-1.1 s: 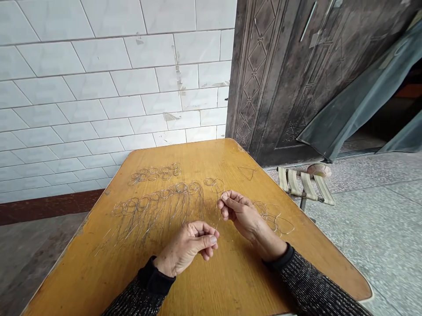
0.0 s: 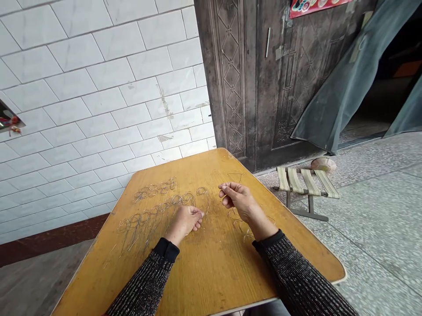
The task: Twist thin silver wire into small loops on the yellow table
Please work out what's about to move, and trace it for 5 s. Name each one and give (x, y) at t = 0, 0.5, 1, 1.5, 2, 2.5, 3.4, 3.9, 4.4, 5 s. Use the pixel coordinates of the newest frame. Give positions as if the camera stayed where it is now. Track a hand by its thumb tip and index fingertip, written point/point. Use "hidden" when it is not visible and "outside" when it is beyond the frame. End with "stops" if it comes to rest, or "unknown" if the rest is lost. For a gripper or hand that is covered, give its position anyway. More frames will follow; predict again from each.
thin silver wire: hidden hidden hidden (241, 213) (215, 222) (209, 226) (206, 222) stops
left hand: (204, 213)/(203, 216) (198, 219)/(200, 225) (200, 224)/(203, 231) (201, 227)/(205, 234) (203, 223)/(210, 228) (208, 229)/(210, 229) (205, 224)/(207, 230) (202, 222)/(207, 229) stops
right hand: (220, 186)/(221, 190) (239, 199)/(239, 203) (244, 209)/(244, 213) (240, 202)/(242, 208) (214, 201)/(221, 210) (205, 208)/(211, 217) (205, 207)/(211, 214) (206, 205)/(212, 212) (206, 204)/(212, 212) (208, 206)/(209, 204)

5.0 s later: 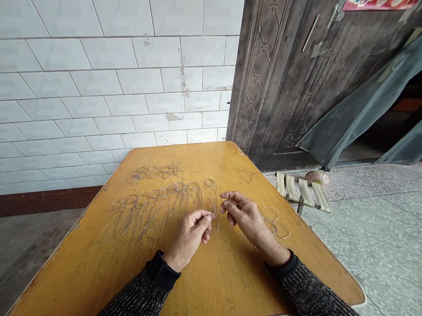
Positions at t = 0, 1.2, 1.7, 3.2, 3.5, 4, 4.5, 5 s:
thin silver wire: (217, 216) (216, 222) (218, 220) (210, 217) (211, 214) (207, 212) (207, 208) (209, 214)
left hand: (213, 215)/(215, 223) (211, 218)/(215, 227) (218, 227)/(222, 230) (204, 216)/(209, 217) (202, 216)/(205, 219) (194, 211)/(198, 216) (192, 207)/(199, 202) (205, 209)/(209, 207)
right hand: (224, 201)/(222, 199) (230, 195)/(231, 201) (223, 203)/(222, 205) (221, 220)/(211, 214) (224, 212)/(221, 217) (223, 215)/(218, 216) (223, 214)/(218, 216) (214, 220)/(211, 227)

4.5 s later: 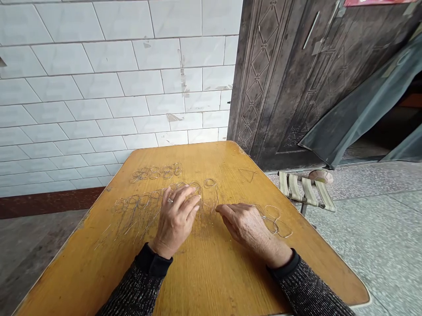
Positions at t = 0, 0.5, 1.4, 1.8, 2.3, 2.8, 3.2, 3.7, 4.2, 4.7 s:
thin silver wire: (208, 208) (210, 214) (205, 214) (206, 214) (205, 216) (206, 217) (207, 213) (215, 225) (225, 217) (221, 220)
left hand: (193, 207)/(200, 202) (206, 209)/(209, 207) (200, 205)/(201, 204) (197, 203)/(199, 202) (198, 205)/(200, 203) (197, 204)/(198, 202) (202, 206)/(205, 206) (220, 221)/(221, 228) (227, 228)/(227, 235) (225, 223)/(230, 227)
right hand: (224, 213)/(219, 216) (215, 220)/(212, 227) (216, 222)/(206, 216) (212, 215)/(210, 221) (216, 223)/(209, 227) (213, 224)/(210, 233) (219, 204)/(220, 221) (218, 204)/(223, 218) (227, 198)/(233, 211) (222, 202)/(229, 214)

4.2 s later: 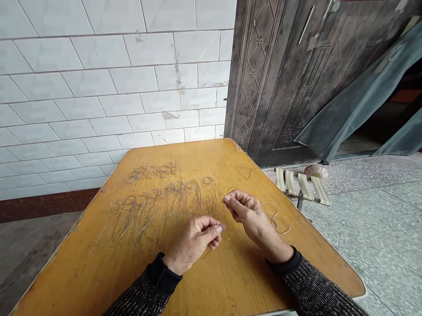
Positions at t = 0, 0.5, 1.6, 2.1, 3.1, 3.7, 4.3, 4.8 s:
thin silver wire: (223, 215) (219, 219) (215, 209) (223, 208) hidden (221, 206) (212, 217) (210, 213)
left hand: (225, 226)/(225, 234) (223, 221)/(228, 225) (223, 224)/(225, 231) (224, 227)/(224, 233) (227, 237)/(228, 238) (211, 211)/(215, 213) (202, 207)/(200, 210) (202, 208)/(200, 210)

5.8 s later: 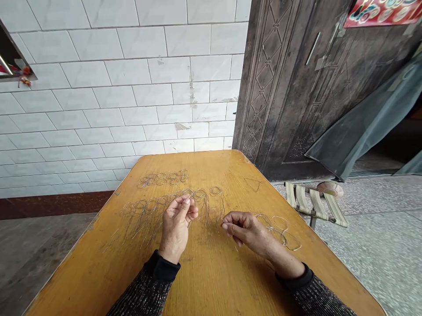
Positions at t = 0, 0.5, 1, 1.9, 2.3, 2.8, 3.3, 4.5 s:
thin silver wire: (222, 223) (224, 204) (223, 205) hidden hidden hidden hidden hidden
thin silver wire: hidden hidden hidden (260, 241) (233, 224) (219, 223) (219, 220) (205, 224)
left hand: (190, 199)/(190, 200) (209, 214)/(210, 211) (210, 216)/(212, 215) (212, 217)/(214, 216) (219, 220)/(222, 219) (211, 212)/(211, 219) (211, 214)/(213, 218) (203, 208)/(204, 215)
right hand: (221, 224)/(226, 231) (227, 208)/(229, 215) (237, 203)/(233, 204) (261, 240)/(262, 247) (230, 216)/(235, 222) (217, 210)/(221, 220) (218, 208)/(220, 217) (218, 238)/(207, 231)

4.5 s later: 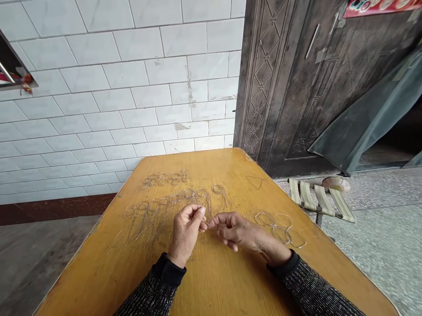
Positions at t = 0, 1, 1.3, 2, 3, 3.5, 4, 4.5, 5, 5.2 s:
thin silver wire: (207, 224) (216, 218) (221, 216) (211, 222) (211, 224) (208, 219) (208, 220) (210, 222) (209, 220) (208, 218)
left hand: (204, 208)/(205, 215) (218, 217)/(218, 225) (209, 210)/(217, 225) (204, 216)/(210, 214) (208, 217)/(209, 223) (200, 209)/(201, 216) (197, 207)/(197, 213) (196, 206)/(196, 213) (189, 203)/(190, 208) (188, 202)/(190, 206)
right hand: (221, 237)/(209, 230) (216, 213)/(216, 220) (218, 213)/(224, 220) (213, 239)/(216, 232) (220, 246)/(212, 234) (217, 233)/(213, 235) (221, 230)/(215, 236) (225, 234)/(221, 244) (228, 234)/(222, 244) (226, 231)/(224, 242)

